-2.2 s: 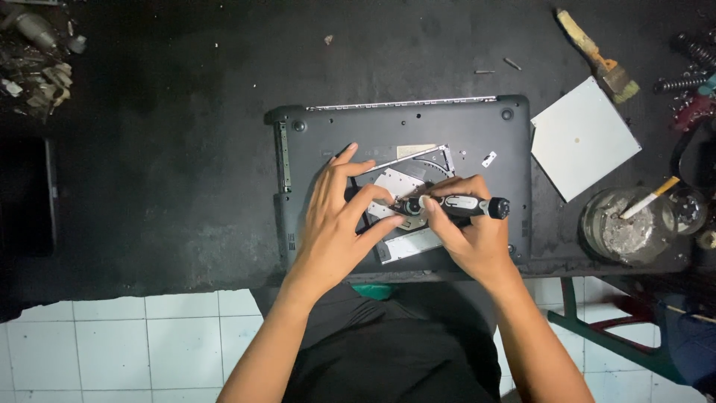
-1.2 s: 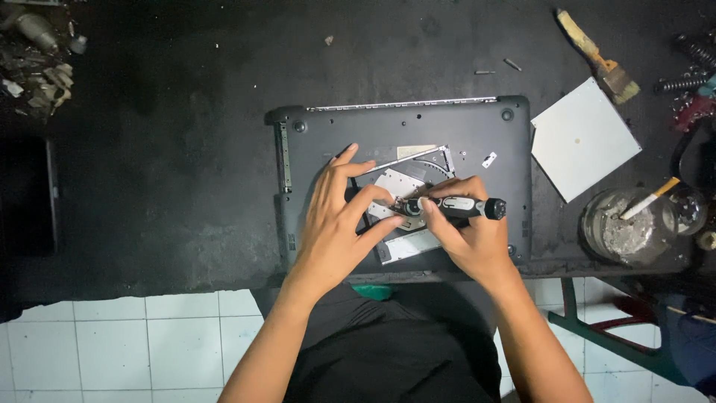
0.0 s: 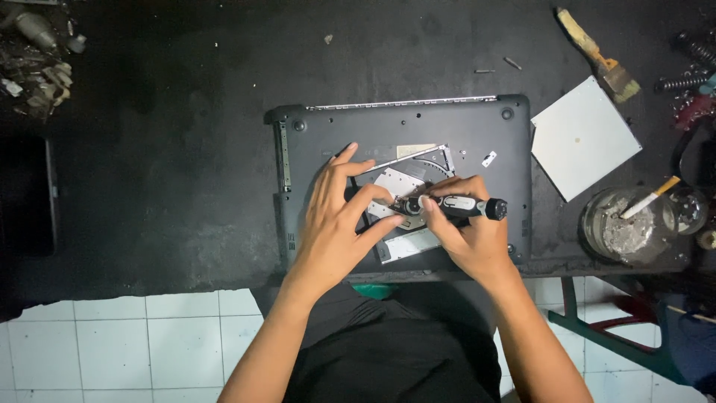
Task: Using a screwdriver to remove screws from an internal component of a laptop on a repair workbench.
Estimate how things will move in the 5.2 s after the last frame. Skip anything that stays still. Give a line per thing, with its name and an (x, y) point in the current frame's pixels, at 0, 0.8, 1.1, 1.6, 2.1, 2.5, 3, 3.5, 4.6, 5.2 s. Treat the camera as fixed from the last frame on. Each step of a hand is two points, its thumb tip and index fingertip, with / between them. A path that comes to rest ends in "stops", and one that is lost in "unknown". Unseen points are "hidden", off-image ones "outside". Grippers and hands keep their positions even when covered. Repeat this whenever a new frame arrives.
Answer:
black and white screwdriver: (460, 206) (502, 187) (485, 190) (481, 203) (467, 197) (465, 196) (465, 196) (464, 195) (475, 190) (465, 193)
left hand: (400, 221)/(385, 205) (400, 222)/(384, 204) (403, 224)/(381, 187) (410, 226)/(399, 170) stops
right hand: (427, 197)/(436, 190) (473, 178)/(477, 177) (462, 180)/(464, 181) (453, 194)/(457, 193) (439, 192)/(440, 192) (437, 190)/(439, 188) (436, 191)/(439, 189) (436, 191)/(438, 188) (451, 181)/(450, 182) (437, 188)/(442, 184)

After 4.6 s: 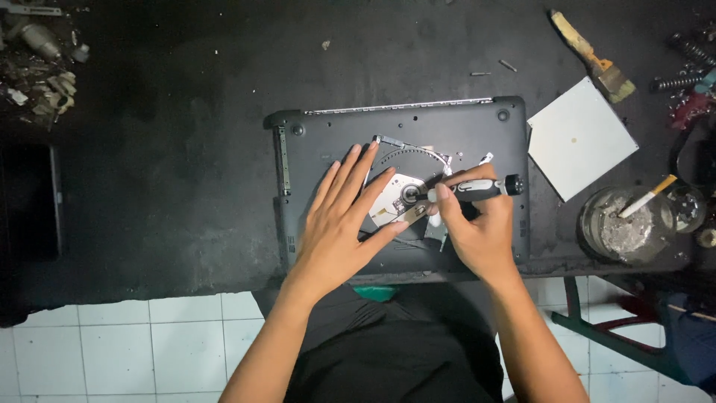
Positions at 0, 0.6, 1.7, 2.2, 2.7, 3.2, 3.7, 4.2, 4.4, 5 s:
right hand: (447, 181)/(447, 182) (434, 189)/(439, 185) (445, 186)/(441, 187) (443, 187)/(439, 187) (445, 187)/(440, 186) (442, 184)/(444, 194) (439, 185)/(442, 184) (432, 188)/(436, 186) stops

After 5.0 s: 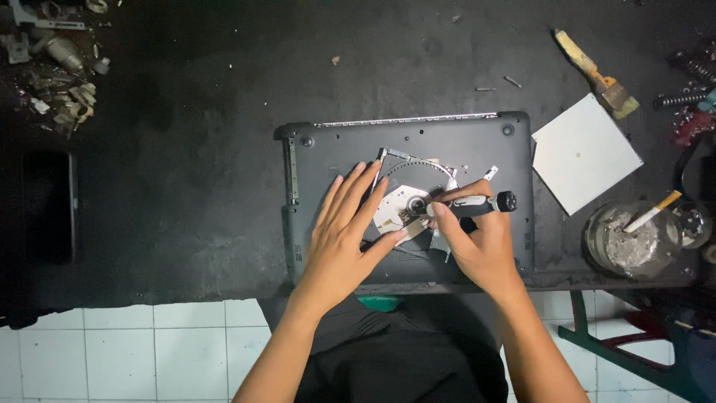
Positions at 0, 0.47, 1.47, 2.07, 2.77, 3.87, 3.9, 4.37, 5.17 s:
right hand: (439, 203)/(442, 199) (438, 205)/(440, 200) (435, 206)/(439, 201) (438, 201)/(442, 197) (435, 207)/(439, 201) (431, 210)/(436, 202) stops

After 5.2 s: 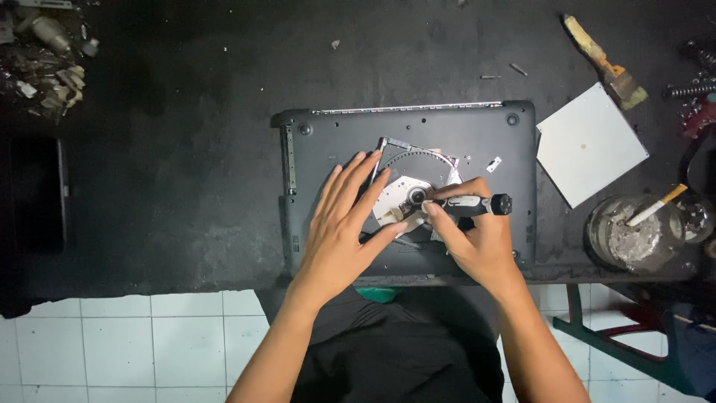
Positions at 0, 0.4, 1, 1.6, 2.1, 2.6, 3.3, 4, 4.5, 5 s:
right hand: (429, 204)/(437, 195) (426, 204)/(434, 196) (441, 195)/(446, 191) (435, 200)/(443, 191) (430, 203)/(436, 193) (430, 203)/(439, 193) (439, 197)/(445, 190) (434, 201)/(443, 192) (435, 199)/(440, 192) (428, 205)/(439, 194)

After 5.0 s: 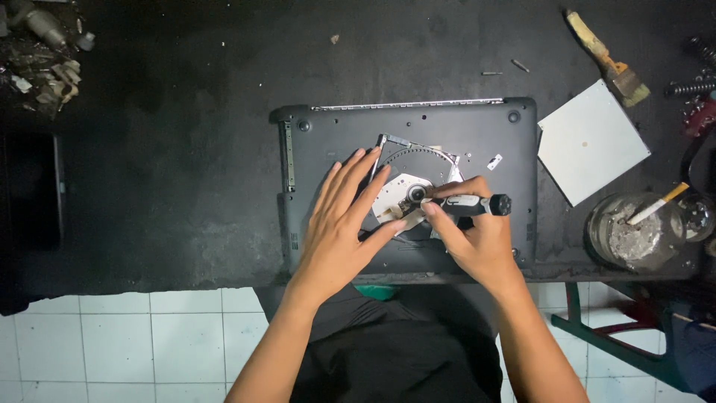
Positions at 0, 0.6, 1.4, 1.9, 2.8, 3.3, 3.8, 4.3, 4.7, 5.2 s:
black and white screwdriver: (460, 205) (460, 206) (477, 194) (464, 201) (464, 202) (463, 204) (461, 204) (466, 201) (466, 200) (468, 196)
right hand: (428, 203)/(439, 192) (428, 201)/(437, 191) (447, 190)/(450, 186) (435, 197)/(444, 188) (434, 199)/(443, 191) (432, 201)/(441, 192) (429, 202)/(437, 192) (434, 199)/(442, 191) (438, 198)/(442, 195) (439, 195)/(442, 196)

